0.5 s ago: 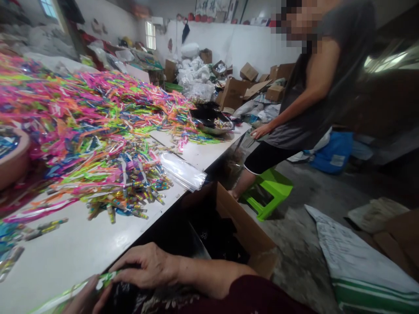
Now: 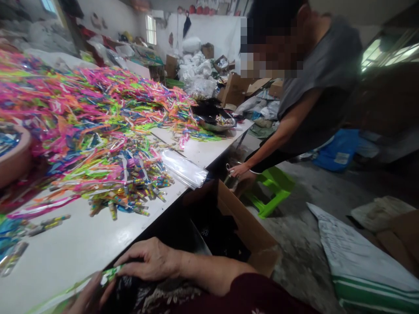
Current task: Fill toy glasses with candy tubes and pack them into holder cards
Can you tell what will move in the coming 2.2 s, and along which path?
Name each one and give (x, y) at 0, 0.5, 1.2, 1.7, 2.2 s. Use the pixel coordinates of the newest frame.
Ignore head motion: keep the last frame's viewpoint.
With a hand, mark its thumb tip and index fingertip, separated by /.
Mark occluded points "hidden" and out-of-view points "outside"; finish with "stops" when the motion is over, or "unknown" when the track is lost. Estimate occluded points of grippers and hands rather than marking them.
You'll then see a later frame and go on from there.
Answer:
green toy glasses: (82, 286) (78, 285) (88, 290) (60, 306) (60, 306)

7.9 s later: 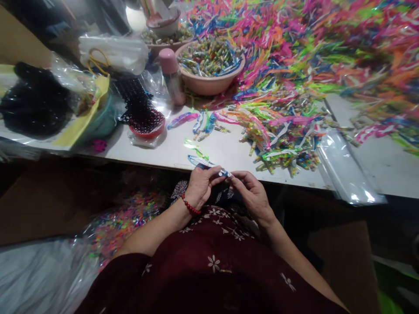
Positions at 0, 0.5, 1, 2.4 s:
blue toy glasses: (208, 167) (210, 167) (210, 168) (311, 180)
left hand: (223, 166)/(215, 164) (224, 168)/(218, 167) (227, 169)/(221, 168) (197, 155)/(197, 153)
right hand: (232, 178)/(229, 175) (233, 178)/(229, 178) (236, 180)/(232, 179) (212, 141)/(209, 141)

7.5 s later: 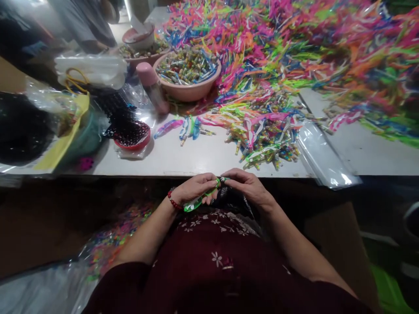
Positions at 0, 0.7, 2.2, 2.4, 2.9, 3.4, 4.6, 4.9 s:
green toy glasses: (200, 197) (199, 205) hidden hidden hidden hidden hidden hidden
blue toy glasses: (185, 129) (185, 129) (185, 129) (183, 128) (182, 138) (187, 150) (189, 161) (190, 162)
left hand: (221, 181)/(218, 187) (221, 194)/(217, 198) (184, 138)/(183, 137) (183, 138)/(180, 136) (184, 139)/(180, 138) (201, 155)/(196, 156) (207, 160)/(201, 160) (207, 161)/(202, 161)
right hand: (226, 181)/(222, 178) (226, 192)/(218, 188) (207, 133)/(205, 133) (210, 141)/(206, 138) (207, 163)/(204, 160) (208, 162)/(207, 157) (213, 167)/(211, 163) (213, 168)/(211, 164)

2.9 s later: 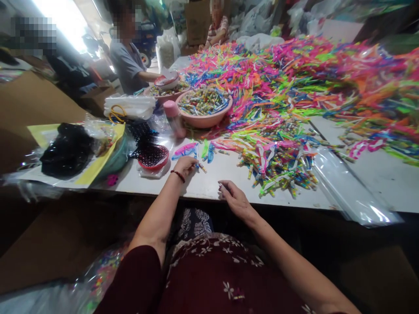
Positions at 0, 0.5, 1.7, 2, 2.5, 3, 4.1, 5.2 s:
blue toy glasses: (197, 161) (202, 175) (204, 185) (205, 185) (206, 186) hidden hidden hidden
pink toy glasses: (186, 148) (186, 148) (186, 148) (186, 148) (186, 148) (186, 148) (208, 176) (204, 217)
small candy tube: (203, 168) (203, 168) (203, 168) (203, 168) (203, 168) (203, 168) (230, 182) (225, 198)
left hand: (199, 162)/(195, 161) (215, 179)/(209, 179) (220, 184)/(214, 184) (220, 185)/(216, 184) (222, 186)/(218, 186) (189, 160)/(190, 156) (199, 175)/(193, 162) (225, 201)/(223, 210)
right hand: (220, 187)/(217, 183) (221, 186)/(221, 181) (226, 191)/(224, 187) (226, 192)/(224, 187) (226, 197)/(220, 192) (252, 150)/(253, 142) (221, 183)/(222, 182) (228, 200)/(223, 197)

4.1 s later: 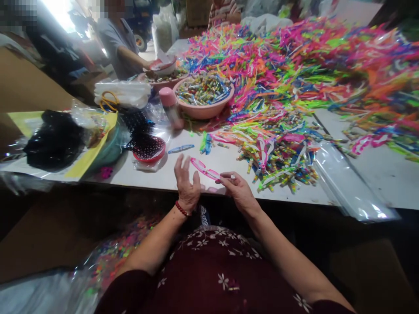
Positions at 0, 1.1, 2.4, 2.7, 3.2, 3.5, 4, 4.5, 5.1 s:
pink toy glasses: (206, 170) (201, 212) (242, 166) (289, 139) (322, 138) stops
blue toy glasses: (181, 149) (181, 149) (181, 149) (181, 149) (191, 159) (197, 172) (209, 196) (210, 207) (215, 201)
small candy tube: (228, 176) (223, 193) hidden hidden hidden hidden hidden hidden hidden
small candy tube: (223, 145) (223, 145) (223, 145) (223, 145) (222, 153) (220, 159) (231, 182) (231, 190) (235, 193)
left hand: (197, 169)/(190, 155) (223, 196)/(221, 205) (218, 164)/(221, 172) (186, 154)/(189, 147) (193, 153)/(192, 158) (202, 164)/(198, 167) (221, 184)/(222, 183) (226, 195)/(228, 196) (225, 186)/(230, 194)
right hand: (220, 177)/(220, 176) (226, 195)/(221, 192) (280, 165)/(275, 160) (282, 142)/(287, 130) (222, 148)/(219, 148) (220, 160)/(217, 159) (231, 184)/(227, 178) (233, 192)/(229, 187) (239, 195)/(232, 191)

